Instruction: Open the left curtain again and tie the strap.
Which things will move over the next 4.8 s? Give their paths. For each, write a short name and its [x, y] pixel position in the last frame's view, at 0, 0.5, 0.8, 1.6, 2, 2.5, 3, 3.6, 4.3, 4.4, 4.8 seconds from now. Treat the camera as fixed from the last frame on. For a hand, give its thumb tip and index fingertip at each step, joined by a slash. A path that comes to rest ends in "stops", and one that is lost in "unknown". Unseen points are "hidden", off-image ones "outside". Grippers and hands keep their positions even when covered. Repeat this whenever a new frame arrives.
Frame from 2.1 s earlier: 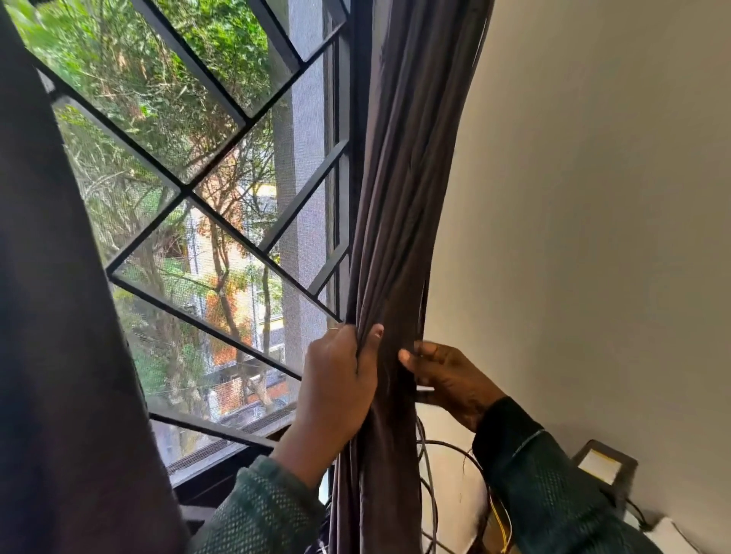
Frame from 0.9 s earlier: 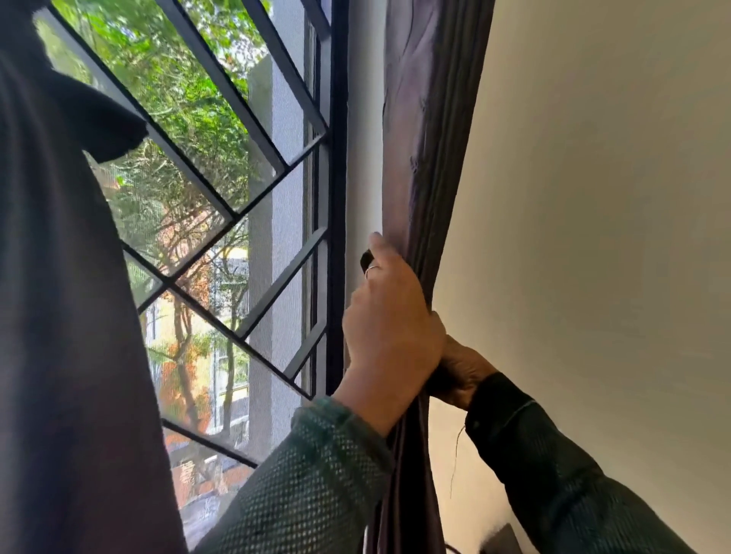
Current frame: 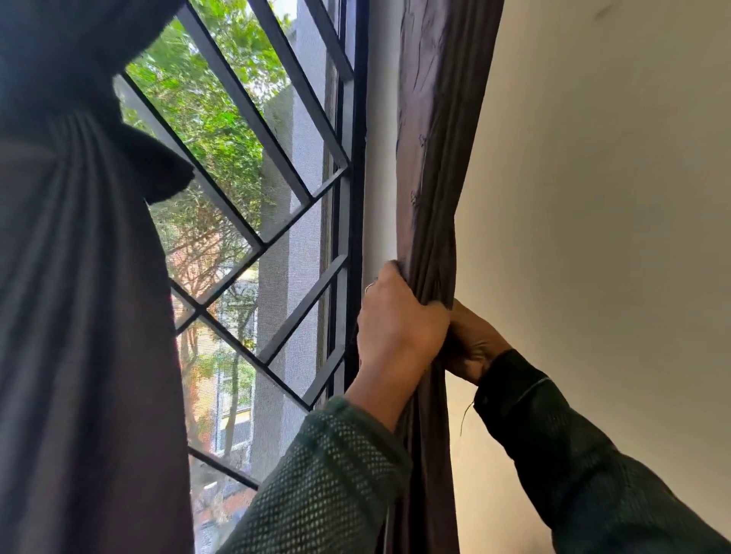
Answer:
dark brown curtain: [428, 268] [436, 272] [430, 283] [464, 283] [470, 316] [481, 292] [494, 277] [494, 283] [440, 291] [438, 293] [450, 296]
brown fabric curtain strap: hidden hidden hidden [504, 250] [497, 245] [511, 198] [485, 224] [482, 224] [443, 265] [440, 273] [434, 250]
left hand: [430, 301]/[414, 272] [441, 315]/[410, 257] [429, 316]/[413, 270] [456, 289]/[446, 214] [475, 264]/[481, 201] [500, 235]/[496, 218] [493, 215]/[503, 207] [476, 223]/[471, 208] [464, 240]/[452, 261] [463, 240]/[441, 264] [415, 245]/[439, 264]
right hand: [434, 325]/[402, 295] [441, 310]/[408, 296] [418, 305]/[405, 291] [466, 284]/[502, 242] [492, 244]/[488, 232] [494, 220]/[533, 181] [496, 235]/[499, 206] [495, 186]/[488, 206] [431, 262]/[431, 268] [433, 258]/[433, 270] [436, 255]/[451, 250]

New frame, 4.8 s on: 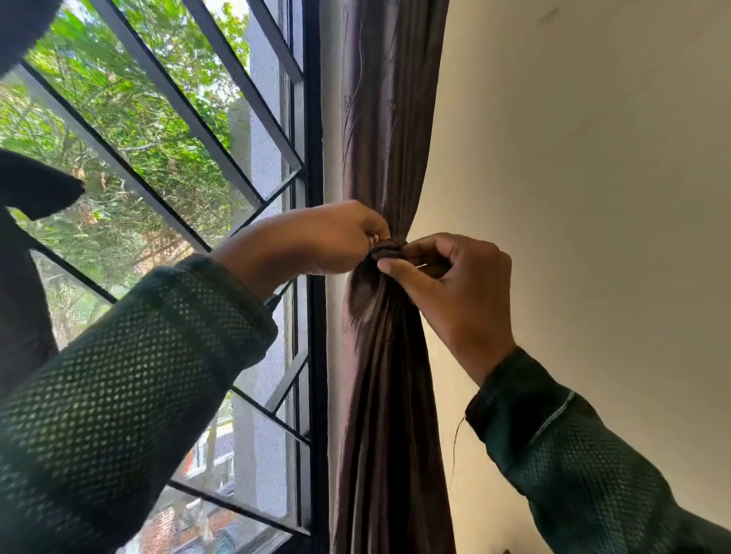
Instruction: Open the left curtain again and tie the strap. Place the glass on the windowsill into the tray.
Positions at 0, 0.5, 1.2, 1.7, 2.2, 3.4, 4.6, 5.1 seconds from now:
dark brown curtain: [386, 297] [386, 297] [410, 320] [464, 321] [406, 343] [463, 358] [431, 316] hidden
brown fabric curtain strap: [386, 249] [390, 241] [403, 264] [403, 264] [403, 264] [403, 264] [403, 264] hidden
left hand: [362, 245]/[383, 263] [344, 223]/[350, 204] [390, 418]/[392, 397] [389, 417]/[387, 411] [416, 505]/[407, 483] outside/[426, 550] [118, 172]/[99, 204] unknown
right hand: [378, 255]/[394, 249] [427, 257]/[437, 269] [405, 349]/[414, 340] [462, 352]/[480, 335] [386, 538]/[399, 517] [482, 540]/[515, 507] outside unknown

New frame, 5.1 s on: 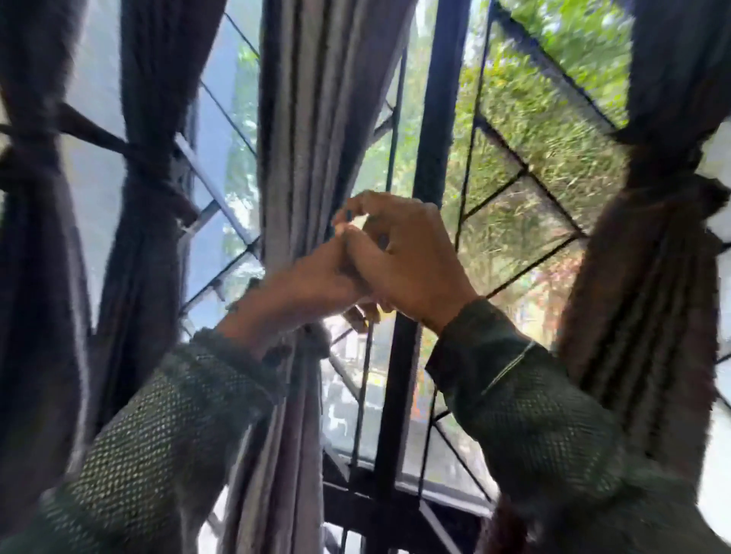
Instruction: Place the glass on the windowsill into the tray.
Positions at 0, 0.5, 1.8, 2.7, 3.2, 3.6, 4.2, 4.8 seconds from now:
left hand: [391, 289]/[398, 287] [92, 399]/[74, 400] outside outside outside outside outside outside
right hand: [346, 223]/[334, 223] [37, 331]/[52, 328] outside outside outside unknown

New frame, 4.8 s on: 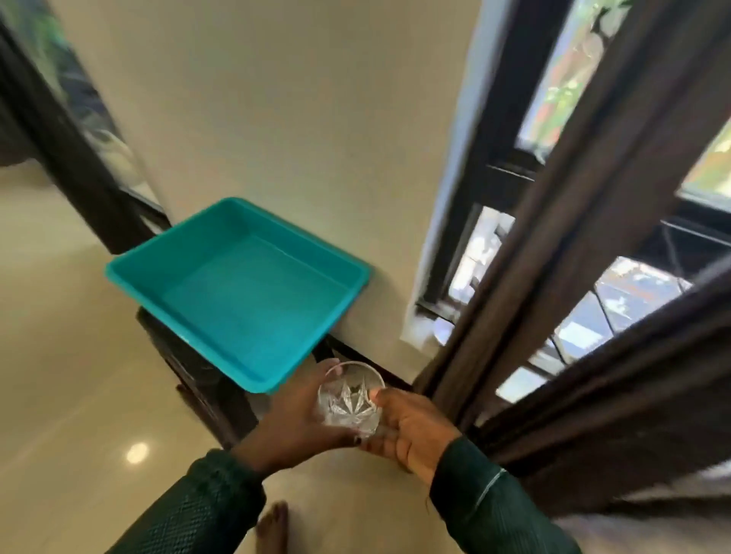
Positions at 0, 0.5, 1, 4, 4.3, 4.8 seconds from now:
clear drinking glass: [351, 400] [237, 249] [231, 230] hidden hidden hidden
left hand: [374, 454]/[351, 360] [174, 258]/[173, 254] [182, 253]/[184, 254] [730, 469]/outside [728, 459]/outside outside/[700, 497]
right hand: [364, 397]/[356, 399] [247, 259]/[250, 257] [233, 231]/[245, 233] outside outside outside

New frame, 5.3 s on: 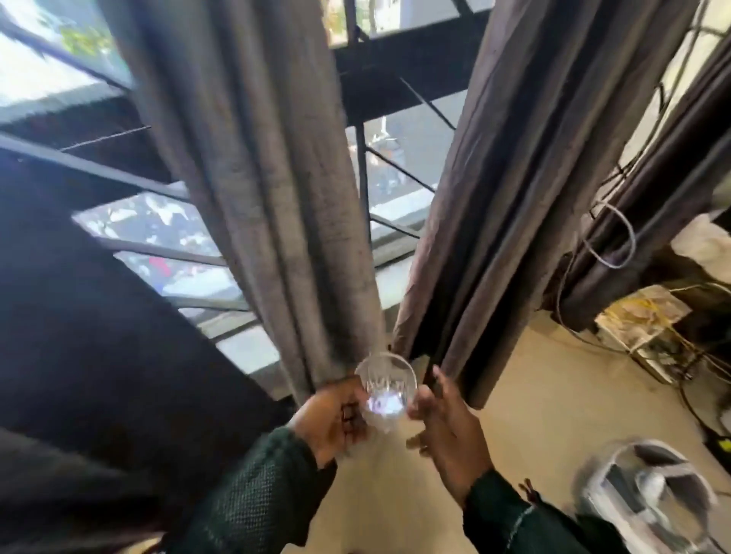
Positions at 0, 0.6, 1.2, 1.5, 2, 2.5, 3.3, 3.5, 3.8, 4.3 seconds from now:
clear drinking glass: [385, 388] outside outside outside outside stops
small white bowl: hidden hidden [127, 391] [127, 391] [127, 391] [127, 391] [132, 402] [52, 440] outside outside
left hand: [372, 393]/[380, 397] outside outside outside outside outside [37, 465]/[42, 460] outside/[12, 478] outside outside
right hand: [410, 378]/[418, 360] outside outside outside outside outside [160, 407]/[167, 400] [99, 429]/[97, 431] outside outside

